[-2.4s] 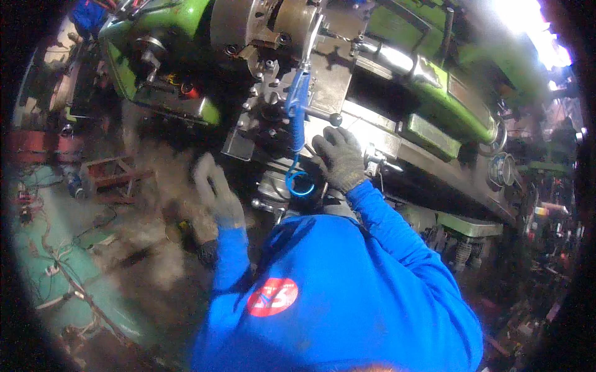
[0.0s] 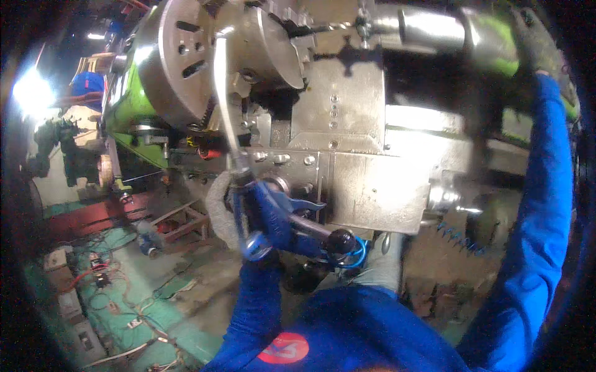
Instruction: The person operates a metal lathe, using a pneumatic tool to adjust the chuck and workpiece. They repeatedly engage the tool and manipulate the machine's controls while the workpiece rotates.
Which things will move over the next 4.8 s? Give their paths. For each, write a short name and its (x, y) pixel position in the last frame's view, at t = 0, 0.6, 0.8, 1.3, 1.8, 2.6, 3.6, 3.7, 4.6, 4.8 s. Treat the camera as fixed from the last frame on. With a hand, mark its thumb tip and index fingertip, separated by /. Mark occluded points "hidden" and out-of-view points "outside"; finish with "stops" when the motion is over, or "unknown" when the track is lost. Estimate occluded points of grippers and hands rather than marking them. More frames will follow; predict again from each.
left hand: (241, 186)/(232, 179) (246, 188)/(235, 181) (257, 193)/(246, 186) (252, 188)/(249, 183) (252, 184)/(248, 179) (235, 206)/(234, 201) (241, 208)/(234, 204) (242, 206)/(232, 201) (240, 211)/(234, 209) (237, 201)/(235, 199)
right hand: (516, 23)/(516, 6) (500, 13)/(505, 17) (500, 17)/(504, 21) (502, 15)/(508, 19) outside (343, 13)/(347, 21) (347, 8)/(349, 19) (348, 9)/(348, 19) (348, 13)/(354, 21) (348, 11)/(353, 18)

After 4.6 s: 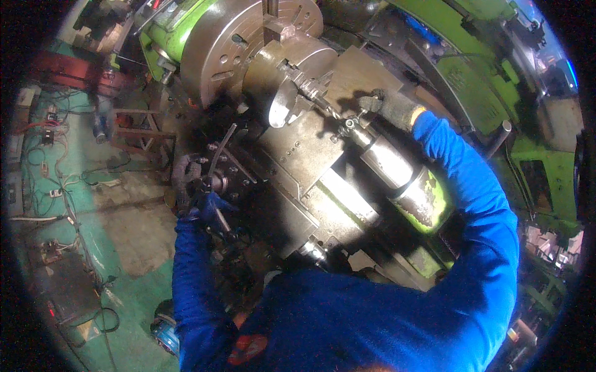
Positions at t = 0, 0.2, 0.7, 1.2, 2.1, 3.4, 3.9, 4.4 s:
L-shaped steel wrench: (375, 100) (379, 100) (378, 100) (383, 81) (351, 208) (335, 170) (340, 173) (338, 168)
left hand: (193, 161)/(190, 156) (197, 160)/(196, 155) (201, 163)/(197, 156) (198, 163)/(197, 157) (312, 201)/(321, 196) (327, 147)/(328, 141) (338, 138)/(342, 141) (339, 145)/(338, 141)
right hand: (363, 103)/(366, 105) (363, 103)/(367, 104) (365, 97)/(368, 99) (379, 72)/(369, 76) (318, 211)/(314, 190) (349, 197)/(350, 185) (355, 199)/(356, 186) (353, 190)/(353, 180)

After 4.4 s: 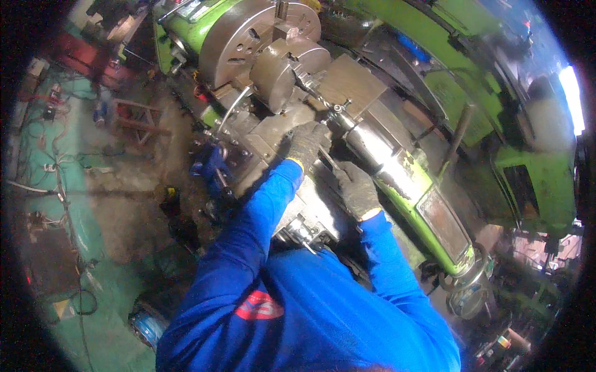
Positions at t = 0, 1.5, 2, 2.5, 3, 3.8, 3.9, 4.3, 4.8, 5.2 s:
L-shaped steel wrench: (326, 155) (328, 150) (327, 149) (315, 140) (313, 164) (318, 158) (317, 155) (312, 165) (308, 171) (320, 179)
left hand: (327, 137)/(327, 133) (326, 132)/(324, 125) (323, 147)/(323, 128) (297, 167)/(291, 159) (303, 185)/(297, 173) (304, 184)/(299, 172) (303, 186)/(298, 174) (303, 187)/(299, 177) (299, 189)/(296, 183) (299, 190)/(296, 186)
right hand: (339, 172)/(339, 165) (323, 154)/(328, 155) (323, 154)/(329, 155) (321, 156)/(323, 153) (308, 170)/(307, 157) (322, 146)/(320, 142) (319, 143)/(317, 139) (315, 123)/(315, 120) (315, 126)/(315, 122) (329, 146)/(328, 140)

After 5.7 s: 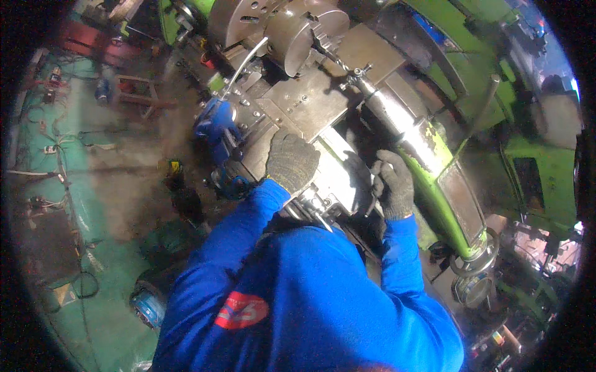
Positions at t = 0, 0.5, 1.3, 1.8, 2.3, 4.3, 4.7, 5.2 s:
L-shaped steel wrench: (374, 193) (378, 195) (381, 79) (379, 67) (379, 71) (364, 52) (356, 54) (386, 30)
left hand: (311, 158)/(307, 159) (321, 160)/(314, 149) (311, 177)/(313, 160) (309, 177)/(313, 160) (308, 175)/(314, 159) (303, 178)/(304, 165) stops
right hand: (386, 165)/(381, 153) (389, 188)/(387, 186) (374, 72)/(386, 69) (359, 77)/(382, 71) (362, 74)/(383, 69) (352, 29)/(350, 24) (329, 26)/(324, 19) (380, 7)/outside

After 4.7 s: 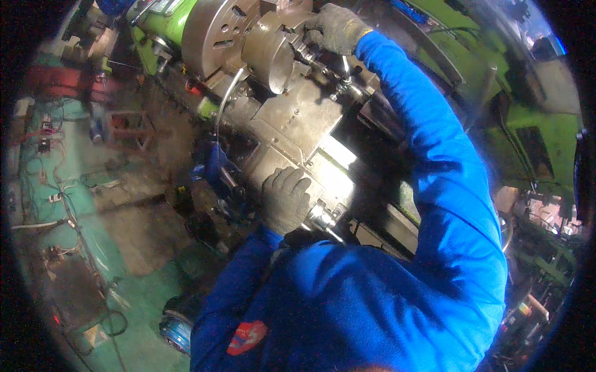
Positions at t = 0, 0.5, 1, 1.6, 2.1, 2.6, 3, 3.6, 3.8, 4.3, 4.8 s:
L-shaped steel wrench: (343, 58) (370, 28) (376, 203) (379, 204) (361, 177) (329, 139) (322, 130) (312, 116) (306, 112) (310, 111) (313, 108)
left hand: (307, 194)/(308, 182) (310, 193)/(309, 180) (343, 107)/(337, 92) (340, 76)/(333, 72) (353, 90)/(341, 81) (309, 167)/(301, 157) (304, 171)/(296, 160) (293, 168)/(285, 158) (284, 165)/(273, 160) (315, 177)/(310, 159) (311, 174)/(304, 162)
right hand: (310, 34)/(303, 26) (360, 4)/outside (375, 199)/(371, 194) (374, 205)/(371, 199) (356, 172)/(353, 168) (346, 105)/(338, 104) (336, 93)/(328, 94) (323, 89)/(318, 89) (322, 84)/(318, 85) (317, 101)/(324, 101) (311, 106)/(310, 107)

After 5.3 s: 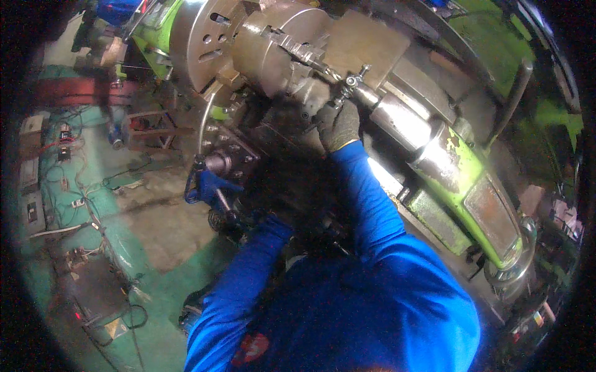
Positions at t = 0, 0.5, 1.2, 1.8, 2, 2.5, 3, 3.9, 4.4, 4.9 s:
L-shaped steel wrench: (330, 112) (325, 131) (341, 135) (338, 131) (328, 121) (325, 123) (334, 121) (340, 117) (369, 98) (375, 103)
left hand: (321, 183)/(314, 173) (320, 186)/(312, 181) (324, 188)/(314, 187) (317, 190)/(307, 189) (314, 188)/(305, 185) (311, 180)/(301, 174) (315, 184)/(308, 181) (316, 181)/(309, 180) (329, 178)/(324, 172) (332, 186)/(329, 179)
right hand: (318, 108)/(325, 108) (345, 101)/(337, 107) (349, 96)/(349, 112) (348, 94)/(338, 102) (339, 95)/(329, 105) (328, 96)/(319, 114) (337, 102)/(329, 123) (344, 100)/(339, 112) (356, 111)/(360, 112) (364, 128)/(364, 127)

